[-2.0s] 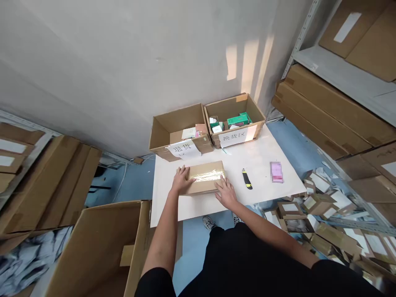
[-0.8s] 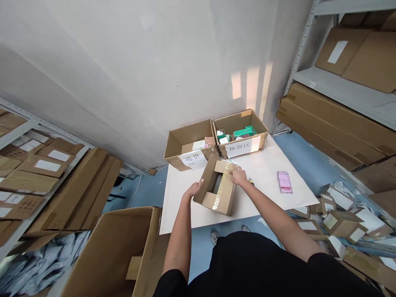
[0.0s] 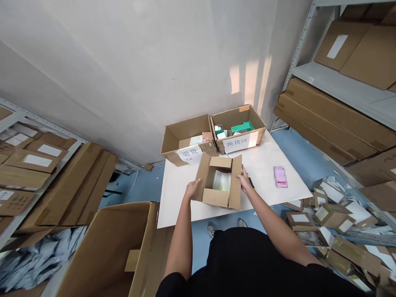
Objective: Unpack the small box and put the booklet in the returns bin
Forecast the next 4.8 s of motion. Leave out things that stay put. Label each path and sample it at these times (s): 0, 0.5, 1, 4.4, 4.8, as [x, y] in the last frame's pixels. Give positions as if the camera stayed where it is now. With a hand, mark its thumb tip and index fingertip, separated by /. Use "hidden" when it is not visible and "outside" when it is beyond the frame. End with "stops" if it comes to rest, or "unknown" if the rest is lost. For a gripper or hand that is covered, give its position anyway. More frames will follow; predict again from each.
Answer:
small cardboard box: [218, 181] [218, 181] [220, 183] [163, 193] [155, 193]
translucent white wrapping sheet: [221, 178] [221, 178] [221, 178] [186, 188] [197, 186]
left hand: [200, 179]/[198, 183] [213, 186]/[212, 190] [217, 209]/[212, 191] [153, 203]/[151, 192] [140, 203]/[140, 197]

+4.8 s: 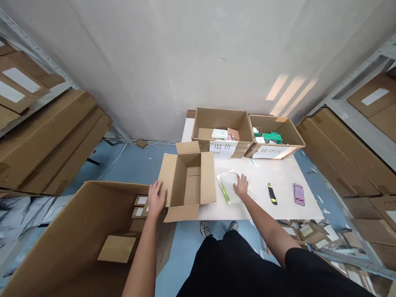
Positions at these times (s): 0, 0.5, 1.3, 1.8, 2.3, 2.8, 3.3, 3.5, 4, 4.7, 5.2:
green and white booklet: [226, 188] [226, 188] [220, 188] [221, 183] [230, 167] [236, 162] [238, 160] [240, 158] [241, 156] [236, 158] [231, 130]
translucent white wrapping sheet: [230, 184] [224, 186] [250, 185] [251, 179] [246, 190] stops
left hand: [164, 188]/[162, 181] [225, 199]/[229, 193] [232, 191]/[221, 189] [235, 187]/[231, 182] [253, 182]/[242, 169] [257, 173]/[248, 164] [271, 174]/[263, 160] [264, 173]/[256, 160] [270, 170]/[259, 156] [254, 167]/[245, 153] [233, 135]/[226, 127]
right hand: [235, 184]/[237, 175] [229, 198]/[228, 193] [264, 200]/[268, 190] [274, 189]/[274, 179] [270, 176]/[262, 168] [286, 177]/[277, 167] [279, 168]/[274, 159] [284, 172]/[279, 163] [278, 172]/[270, 161] [269, 166]/[263, 158] [258, 133]/[257, 128]

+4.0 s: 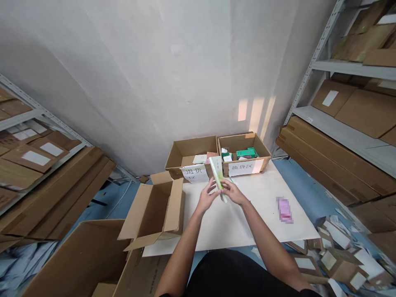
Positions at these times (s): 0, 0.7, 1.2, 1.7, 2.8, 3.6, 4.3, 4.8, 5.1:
small cardboard box: [156, 211] [156, 211] [156, 211] [156, 211] [156, 211] [156, 211] [165, 214] [169, 206] [175, 209]
green and white booklet: [217, 177] [214, 180] [207, 154] [205, 158] stops
translucent white wrapping sheet: [234, 216] [234, 216] [234, 216] [234, 216] [234, 216] [201, 209] [183, 210] [191, 210] [191, 210]
left hand: [217, 189]/[211, 177] [201, 188]/[199, 176] [189, 161]/[185, 155] [193, 178]/[192, 174] [220, 221]/[219, 213] [173, 233]/[178, 214] [161, 252]/[157, 234] [162, 235]/[162, 233] [169, 239]/[169, 240]
right hand: [220, 190]/[217, 180] [222, 184]/[221, 177] [213, 155]/[215, 150] [228, 180]/[228, 177] [242, 224]/[237, 219] unknown

